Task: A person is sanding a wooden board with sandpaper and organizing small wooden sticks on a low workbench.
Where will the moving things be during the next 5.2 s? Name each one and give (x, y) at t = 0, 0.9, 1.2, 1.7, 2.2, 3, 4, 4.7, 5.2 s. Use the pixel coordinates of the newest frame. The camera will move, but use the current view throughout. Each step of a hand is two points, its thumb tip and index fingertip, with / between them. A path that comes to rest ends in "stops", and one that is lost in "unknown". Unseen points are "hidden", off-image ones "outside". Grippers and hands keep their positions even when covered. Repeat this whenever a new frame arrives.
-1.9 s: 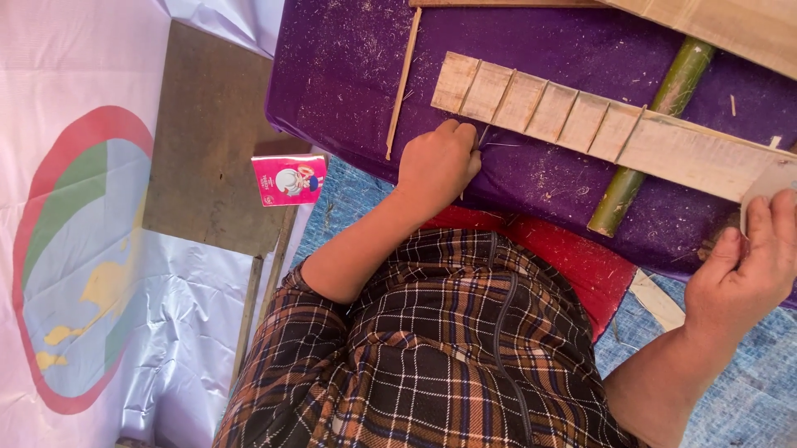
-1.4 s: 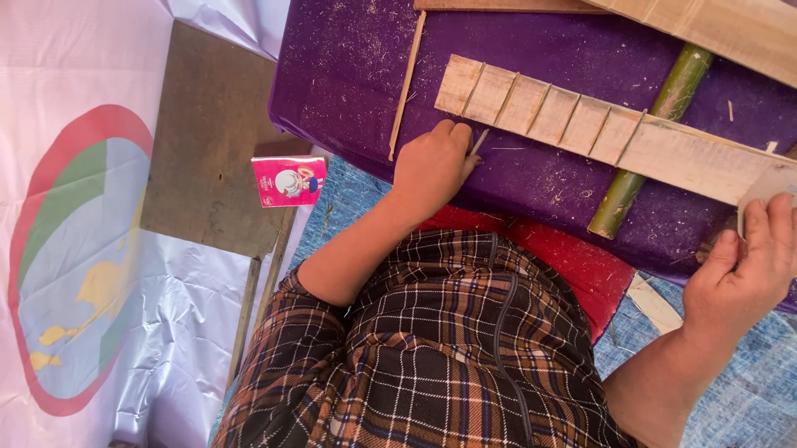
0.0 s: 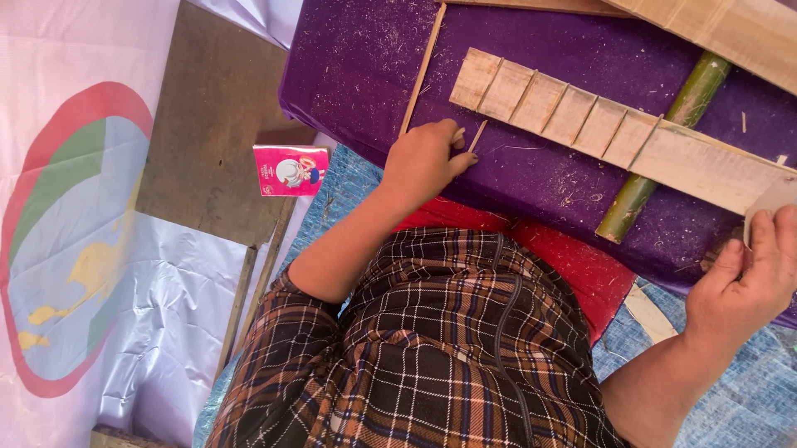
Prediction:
piece of sandpaper: (772, 209) (776, 209) (776, 208) (791, 210) (737, 203) (731, 179) stops
bunch of short wooden sticks: (456, 136) (497, 152) (450, 101) (447, 93) (442, 98) (496, 154) (506, 159) (615, 193) (736, 230)
short thin wooden stick: (473, 144) (468, 151) (431, 101) hidden hidden (433, 112) stops
left hand: (471, 158)/(452, 151) (495, 157)/(513, 146) (450, 116)/(450, 116) (447, 108)/(445, 86) (463, 114)/(443, 73) (506, 171)/(518, 157) (517, 176)/(529, 163) (573, 200)/(579, 188) (768, 263)/(785, 261)
right hand: (741, 238)/(762, 213) (746, 236)/(767, 213) (744, 236)/(768, 213) (733, 237)/(753, 214) (677, 223)/(705, 197) outside outside outside (787, 331)/outside

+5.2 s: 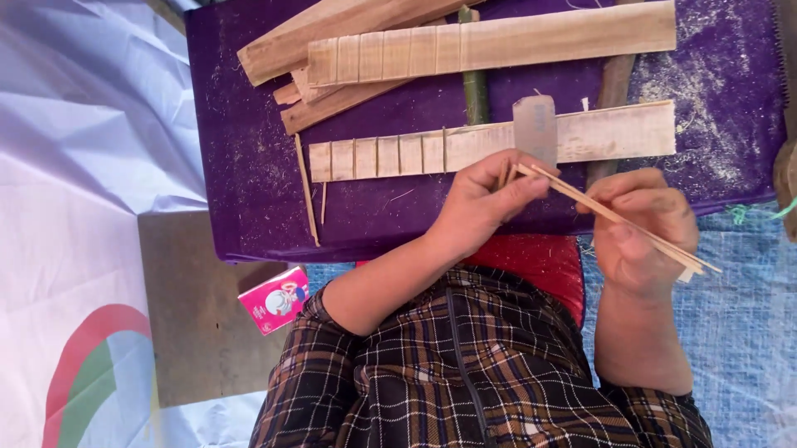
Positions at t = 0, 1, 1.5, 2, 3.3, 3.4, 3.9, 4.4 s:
piece of sandpaper: (536, 132) (536, 132) (536, 132) (536, 132) (536, 132) (536, 132) (537, 127) (496, 135)
bunch of short wooden sticks: (507, 177) (495, 212) (490, 226) (489, 235) (420, 208) (419, 208) (405, 200) (405, 200)
bunch of long thin wooden sticks: (619, 220) (559, 201) (547, 205) (537, 221) hidden hidden hidden hidden
left hand: (545, 185)/(552, 178) (509, 175)/(510, 159) (499, 173)/(503, 168) (518, 196)/(515, 183) (414, 206)/(420, 187) (410, 203)/(420, 186) (409, 199)/(394, 163) (405, 189)/(382, 130)
right hand: (607, 220)/(621, 205) (583, 211)/(592, 210) (700, 227)/(627, 174) (567, 250)/(555, 228) unknown

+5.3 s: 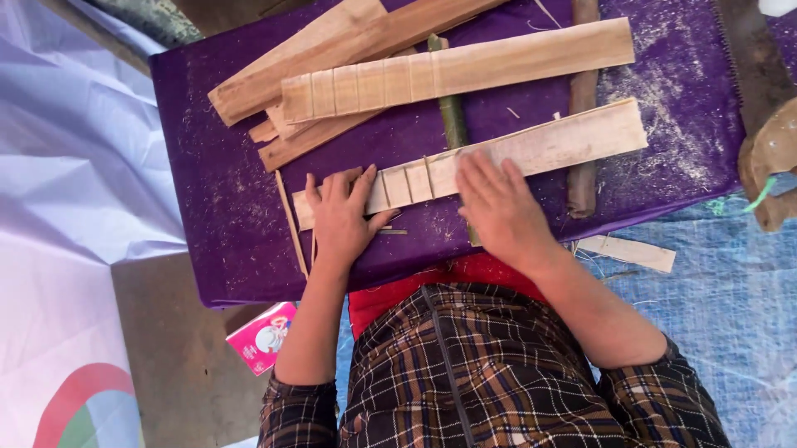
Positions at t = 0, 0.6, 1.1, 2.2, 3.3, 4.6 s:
piece of sandpaper: (477, 168) (497, 146) (639, 124) (530, 163) (556, 121) (592, 123)
right hand: (458, 204)/(457, 170) (480, 173)/(479, 139) (587, 155)/(603, 124) (505, 191)/(505, 164) (527, 147)/(533, 117) (556, 153)/(566, 124)

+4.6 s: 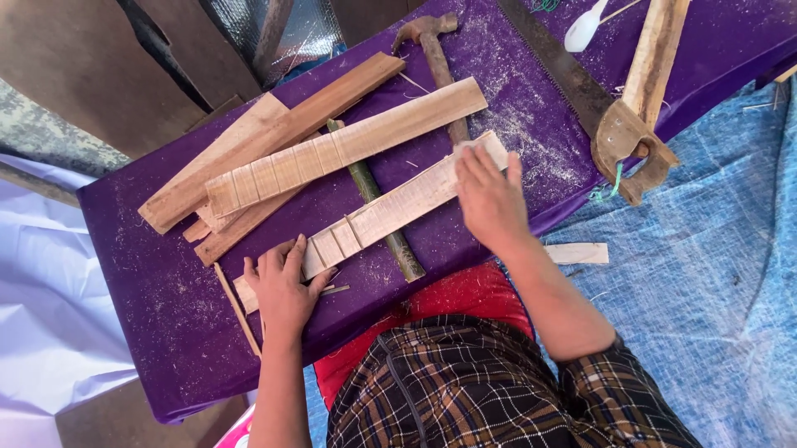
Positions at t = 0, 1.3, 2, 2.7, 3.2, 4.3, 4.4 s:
piece of sandpaper: (470, 158) (490, 148) (417, 175) (397, 221) (402, 194) (497, 121) (477, 128)
right hand: (451, 187)/(451, 163) (468, 173)/(470, 149) (409, 202)/(401, 179) (401, 253)/(390, 230) (401, 222)/(393, 197) (473, 146)/(477, 125) (459, 156)/(460, 130)

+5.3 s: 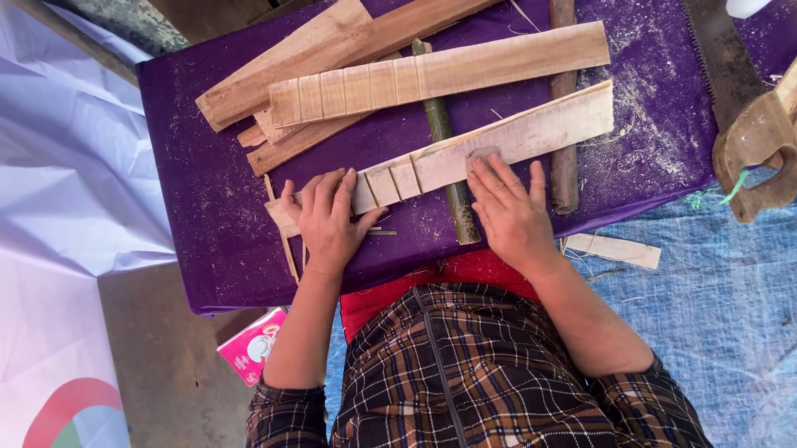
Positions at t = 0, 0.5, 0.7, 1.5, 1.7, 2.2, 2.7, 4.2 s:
piece of sandpaper: (486, 165) (504, 164) (505, 172) (504, 171) (499, 163) (481, 169) (499, 164) (528, 127)
right hand: (472, 200)/(468, 171) (475, 213)/(488, 163) (543, 139)/(545, 117) (505, 157)/(508, 138) (491, 215)/(488, 168) (472, 212)/(460, 183) (481, 196)/(484, 163) (515, 162)/(513, 132)

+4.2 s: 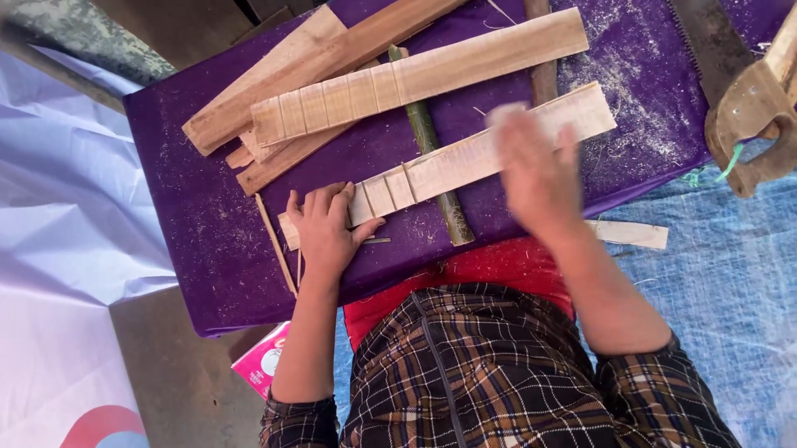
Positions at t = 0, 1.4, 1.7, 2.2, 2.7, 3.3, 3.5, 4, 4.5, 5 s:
pale wooden board with frets: (448, 168) (442, 166) (443, 165) (438, 168) (416, 168) (434, 171) stops
piece of sandpaper: (511, 123) (638, 99) (611, 102) (616, 111) (624, 125) (550, 124) (538, 121) (477, 140) (424, 161) (491, 141)
left hand: (381, 218)/(351, 187) (375, 218)/(348, 185) (364, 216)/(343, 186) (357, 205)/(338, 187) (346, 175)/(322, 184) (361, 179)/(346, 190) (375, 185)/(354, 182) (415, 214)/(396, 164) stops
right hand: (502, 159)/(496, 130) (604, 133)/(614, 103) (622, 125)/(621, 94) (633, 134)/(624, 106) (645, 140)/(638, 109) (534, 161)/(538, 126) (516, 160)/(521, 127) (474, 175)/(466, 146) (428, 197)/(416, 173) (481, 172)/(478, 143)

